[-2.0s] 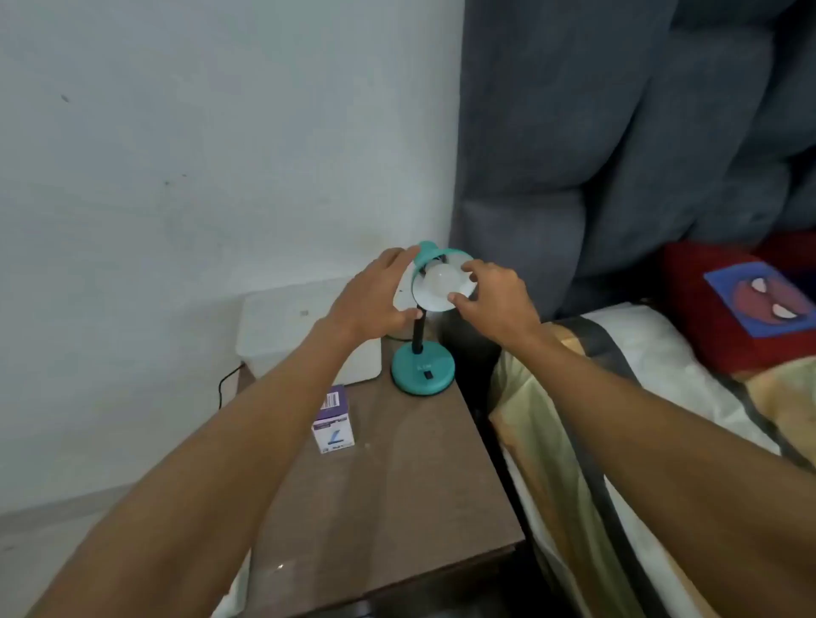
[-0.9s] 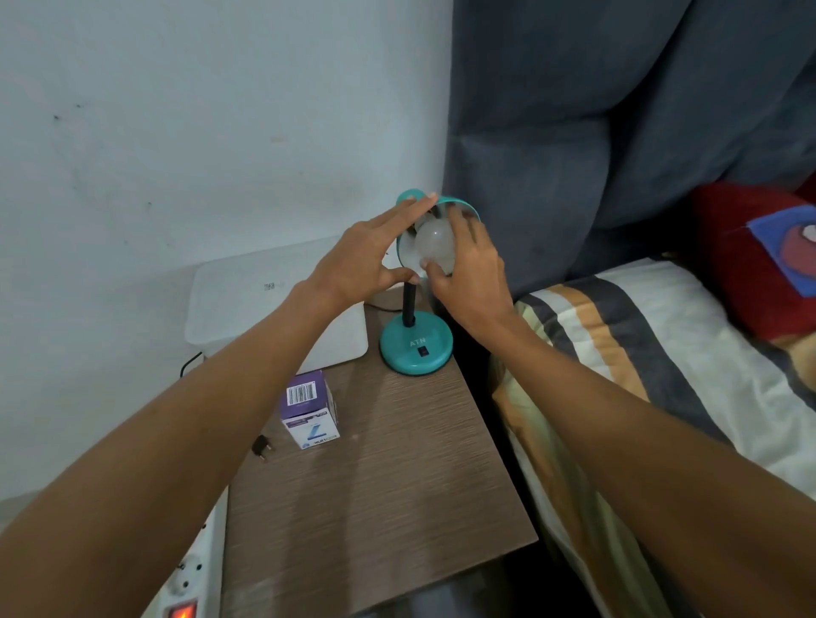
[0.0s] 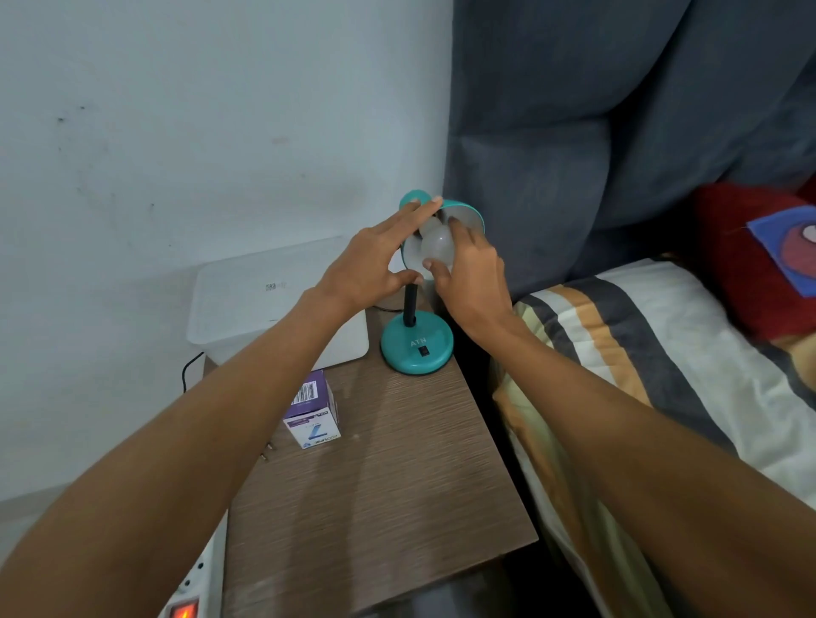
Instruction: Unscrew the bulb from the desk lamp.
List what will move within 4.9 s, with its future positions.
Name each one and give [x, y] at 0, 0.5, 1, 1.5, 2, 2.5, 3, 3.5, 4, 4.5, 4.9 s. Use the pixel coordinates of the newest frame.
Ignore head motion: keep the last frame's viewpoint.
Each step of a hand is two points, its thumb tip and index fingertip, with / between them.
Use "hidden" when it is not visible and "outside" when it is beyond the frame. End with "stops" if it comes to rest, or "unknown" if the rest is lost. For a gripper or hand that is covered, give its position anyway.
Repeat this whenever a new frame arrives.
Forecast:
right hand: [428, 262]/[449, 216] [433, 267]/[444, 215] [432, 267]/[440, 217] [423, 252]/[454, 218] [434, 265]/[439, 219] [439, 267]/[452, 215] [441, 274]/[454, 224] [435, 267]/[443, 217] [429, 251]/[439, 221] [428, 256]/[446, 216] [427, 261]/[453, 220]

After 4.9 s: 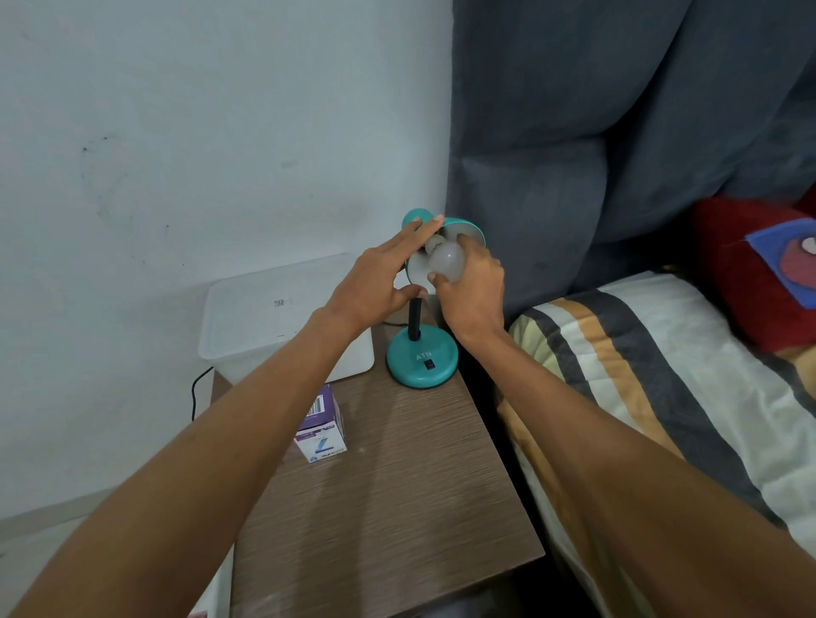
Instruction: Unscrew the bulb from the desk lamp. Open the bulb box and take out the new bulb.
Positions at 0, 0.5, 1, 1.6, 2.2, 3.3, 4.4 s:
small white light bulb: [445, 259] [448, 262] [461, 290] [389, 406] [389, 407] hidden hidden
left hand: [430, 294]/[433, 219] [430, 295]/[435, 220] [409, 330]/[393, 252] [327, 435]/[290, 389] [337, 435]/[297, 390] [333, 443]/[295, 386] [331, 441]/[286, 382]
right hand: [430, 278]/[455, 238] [432, 273]/[452, 239] [450, 305]/[477, 267] [389, 417]/[409, 380] [387, 419]/[403, 386] [318, 421]/[315, 396] [320, 363]/[324, 344]

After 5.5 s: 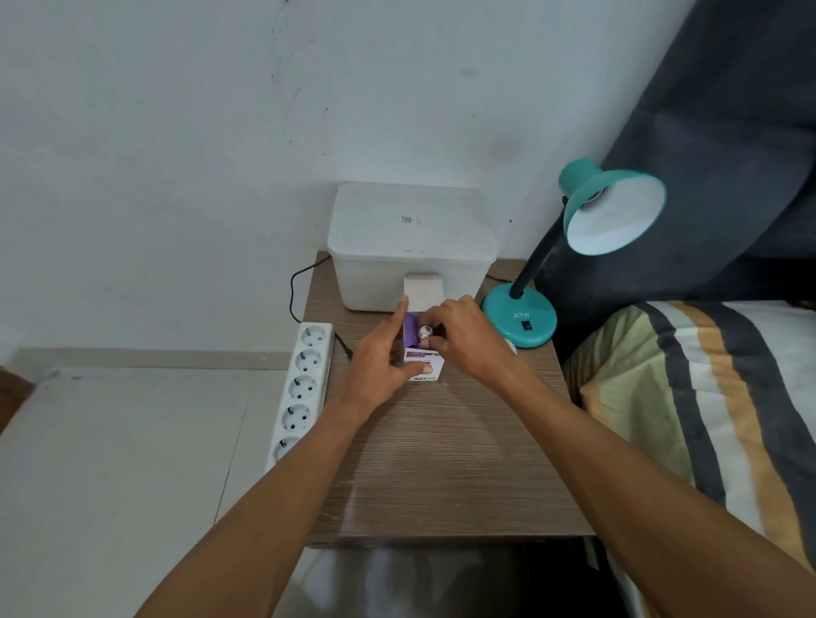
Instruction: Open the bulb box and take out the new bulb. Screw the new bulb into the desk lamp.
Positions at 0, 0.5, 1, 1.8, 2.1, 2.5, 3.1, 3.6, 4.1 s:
larger white light bulb: [425, 335] [424, 321] [475, 321] [465, 360] [464, 366] [463, 368] [495, 353] [591, 309] [645, 228]
purple and white bulb box: [423, 347] [423, 346] [425, 344] [425, 344] [426, 345] [426, 344] [420, 314] [448, 316] [448, 316]
left hand: [430, 368]/[403, 296] [428, 367]/[406, 298] [427, 370]/[406, 298] [428, 368]/[404, 303] [427, 368]/[404, 302] [423, 363]/[417, 310] [412, 331]/[405, 287] [510, 307]/[493, 241] [580, 269]/[611, 164]
right hand: [425, 336]/[421, 324] [419, 315]/[425, 298] [463, 293]/[462, 292] [438, 323]/[442, 308] [429, 331]/[439, 310] [428, 329]/[440, 309] [485, 322]/[490, 305] [574, 313]/[588, 285] [616, 247]/[652, 205]

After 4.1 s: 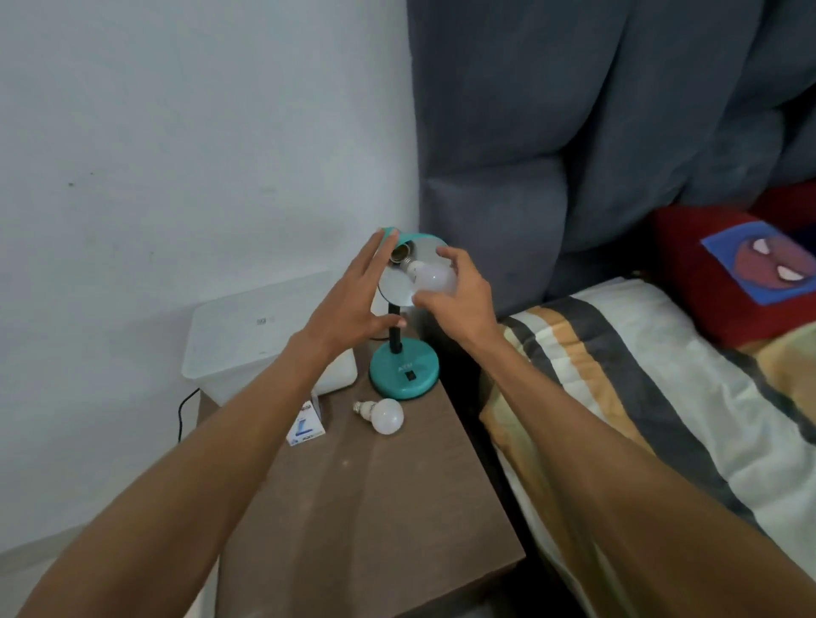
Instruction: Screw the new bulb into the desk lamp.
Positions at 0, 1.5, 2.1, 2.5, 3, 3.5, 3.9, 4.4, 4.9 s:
larger white light bulb: [432, 276] [420, 265] [418, 267] stops
left hand: [406, 322]/[391, 234] [402, 305]/[399, 236] stops
right hand: [414, 300]/[434, 255] [410, 265]/[443, 266] [410, 277]/[437, 267] [404, 281]/[425, 251] [407, 278]/[425, 253] [414, 266]/[430, 250] [417, 261]/[439, 265] [414, 267]/[433, 255] [405, 278]/[425, 254]

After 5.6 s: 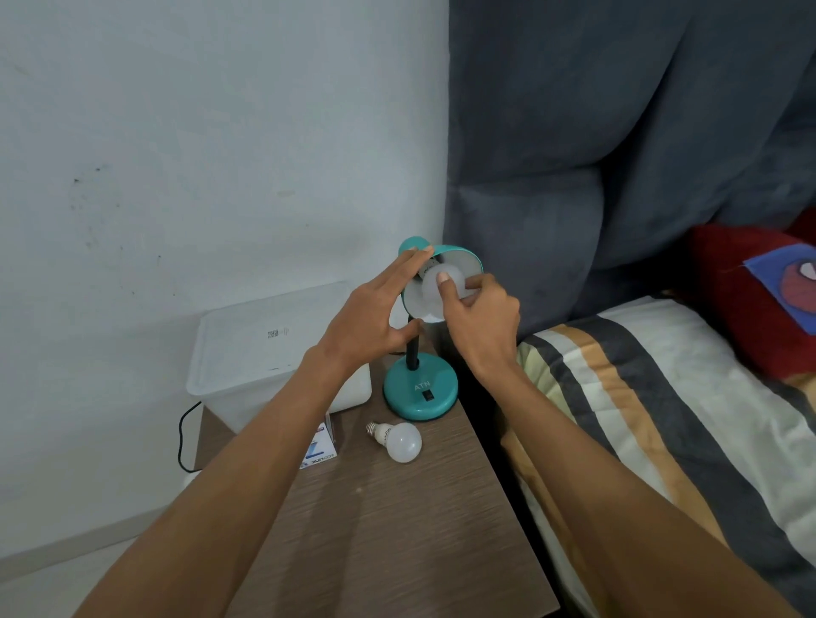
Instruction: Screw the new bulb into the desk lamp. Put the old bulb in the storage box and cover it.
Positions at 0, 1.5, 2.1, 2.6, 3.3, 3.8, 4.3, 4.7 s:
left hand: [427, 322]/[428, 248] [425, 323]/[425, 251] [428, 323]/[428, 251] [426, 324]/[430, 252] [396, 312]/[374, 251] [238, 351]/[187, 329] [254, 365]/[218, 346] [245, 352]/[202, 325]
right hand: [447, 275]/[469, 281] [439, 279]/[462, 281] [438, 277]/[463, 277] [427, 294]/[458, 270] [414, 263]/[424, 243] [307, 334]/[344, 295] [312, 342]/[358, 302] [308, 332]/[358, 293]

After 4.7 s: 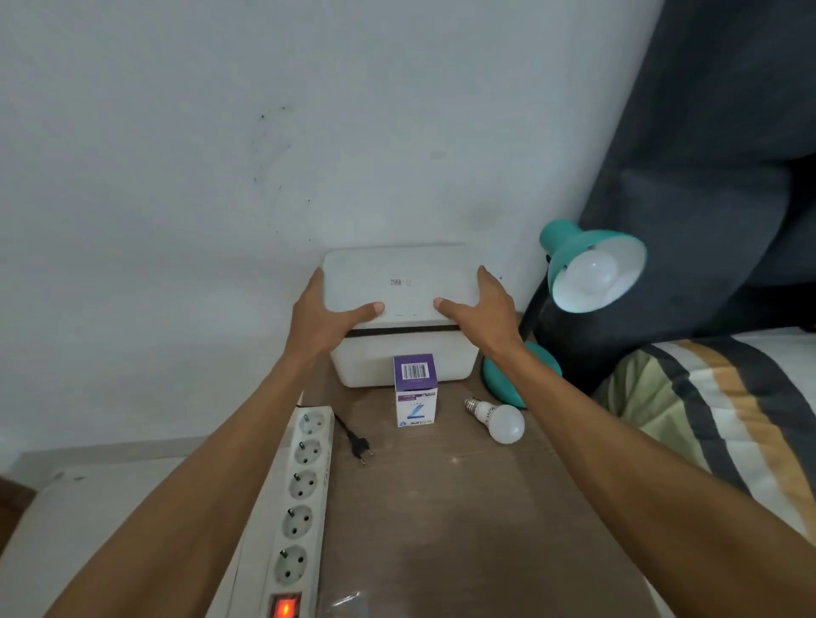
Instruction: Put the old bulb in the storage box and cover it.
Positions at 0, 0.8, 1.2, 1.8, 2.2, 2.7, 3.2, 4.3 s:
small white light bulb: [498, 420] [498, 420] [498, 420] [498, 420] [498, 420] [493, 412] [503, 396] [410, 319]
white storage box lid: [399, 284] [423, 476] [442, 551] [442, 557] stops
left hand: [378, 305]/[339, 272] [409, 549]/[323, 457] [422, 616]/[335, 532] [430, 599]/[343, 533] [397, 479]/[339, 441] [378, 324]/[309, 295] [389, 324]/[347, 299] [385, 322]/[341, 285]
right hand: [436, 296]/[485, 267] [480, 515]/[540, 442] [494, 590]/[551, 517] [491, 595]/[543, 527] [501, 488]/[519, 455] [488, 419]/[506, 390] [497, 399]/[514, 374] [402, 324]/[416, 303]

